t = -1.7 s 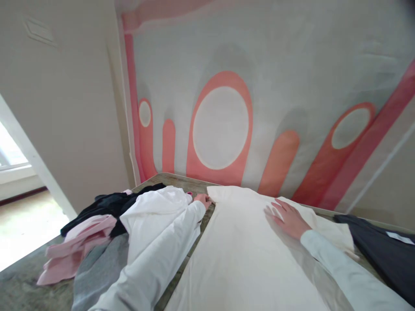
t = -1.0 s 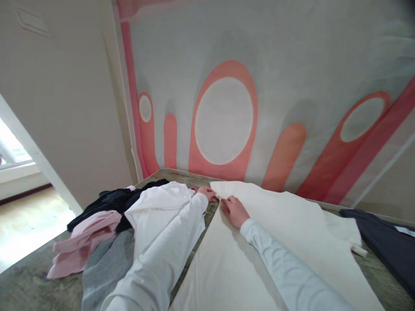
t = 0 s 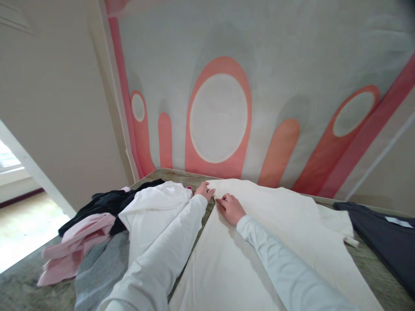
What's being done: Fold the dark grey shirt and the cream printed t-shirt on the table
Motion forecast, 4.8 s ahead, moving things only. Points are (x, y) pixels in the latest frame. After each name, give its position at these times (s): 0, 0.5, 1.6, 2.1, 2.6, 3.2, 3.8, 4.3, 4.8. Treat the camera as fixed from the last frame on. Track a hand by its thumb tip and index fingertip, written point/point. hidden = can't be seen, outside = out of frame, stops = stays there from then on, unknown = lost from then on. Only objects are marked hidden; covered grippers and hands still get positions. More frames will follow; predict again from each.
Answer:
cream t-shirt: (267, 238) (266, 239) (257, 239) (259, 238) (254, 231) (255, 232) (255, 232) stops
left hand: (214, 190)/(209, 185) (212, 194)/(217, 184) (209, 192)/(213, 186) (217, 191)/(220, 182) (328, 241)/(313, 221) (299, 206)/(295, 202) (301, 206)/(290, 190) (306, 190)/(303, 189) (275, 175)/(292, 185)

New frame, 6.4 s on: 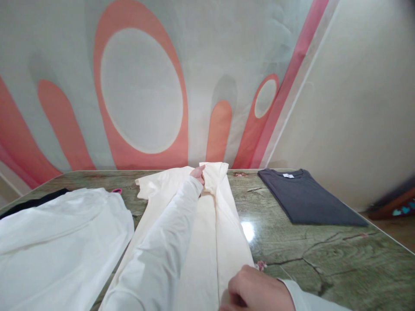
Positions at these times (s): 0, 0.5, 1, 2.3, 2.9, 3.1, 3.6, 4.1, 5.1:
right hand: outside outside outside (231, 285)/(226, 281) (237, 204)/(229, 197) (234, 197)/(229, 193) (233, 194)/(231, 188) (222, 206)/(217, 196) (221, 209)/(217, 197)

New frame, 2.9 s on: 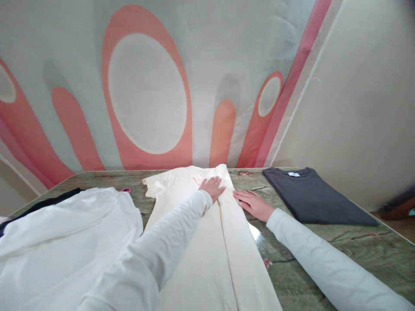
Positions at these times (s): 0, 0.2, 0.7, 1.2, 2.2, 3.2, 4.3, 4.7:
left hand: (225, 188)/(223, 180) (226, 185)/(223, 178) (215, 188)/(218, 181) (213, 187)/(215, 187) (209, 183)/(210, 184) (202, 184)/(204, 179) (202, 179)/(204, 178) (203, 174)/(203, 170)
right hand: (241, 202)/(233, 196) (239, 196)/(233, 191) (238, 193)/(236, 186) (227, 204)/(222, 194) (226, 207)/(221, 195) (226, 208)/(221, 196) (212, 199)/(209, 192) (212, 200)/(208, 192)

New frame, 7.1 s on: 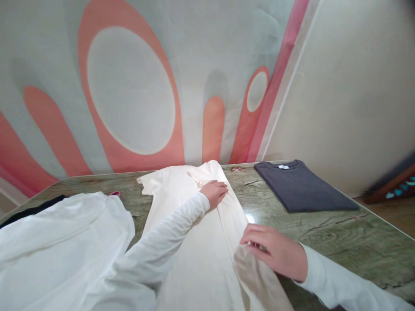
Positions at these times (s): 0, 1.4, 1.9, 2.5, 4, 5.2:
cream t-shirt: (196, 225) (196, 227) (200, 225) (217, 222) stops
left hand: (228, 193)/(230, 193) (234, 198)/(233, 186) (234, 192)/(235, 190) (241, 193)/(242, 189) unknown
right hand: (252, 249)/(244, 251) (270, 244)/(267, 239) (260, 245)/(266, 253) (275, 219)/(275, 219) (299, 264)/(279, 257) (283, 227)/(280, 228)

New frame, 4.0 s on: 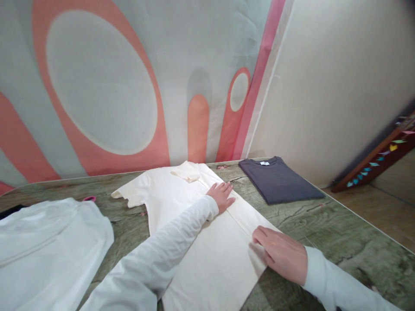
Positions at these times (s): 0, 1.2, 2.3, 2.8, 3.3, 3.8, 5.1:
right hand: (275, 253)/(259, 248) (262, 221)/(260, 221) (265, 220)/(261, 220) (257, 227)/(251, 229) (258, 227)/(252, 229) (254, 238)/(257, 237) (264, 226)/(264, 230)

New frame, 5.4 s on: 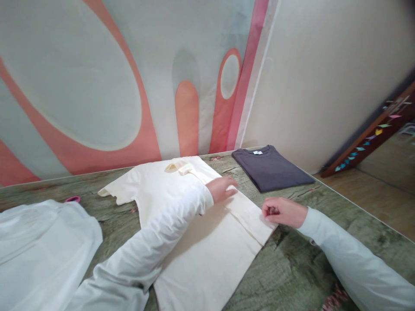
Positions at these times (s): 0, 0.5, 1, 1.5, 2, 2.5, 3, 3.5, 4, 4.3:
left hand: (235, 189)/(236, 184) (253, 222)/(253, 202) unknown
right hand: (267, 218)/(267, 218) (284, 224)/(278, 222) (284, 226)/(280, 226) (284, 223)/(282, 227) (288, 228)/(283, 235) (250, 214)/(245, 215) (248, 221)/(239, 214) (256, 233)/(242, 215) (223, 194)/(213, 194) (226, 209)/(212, 201)

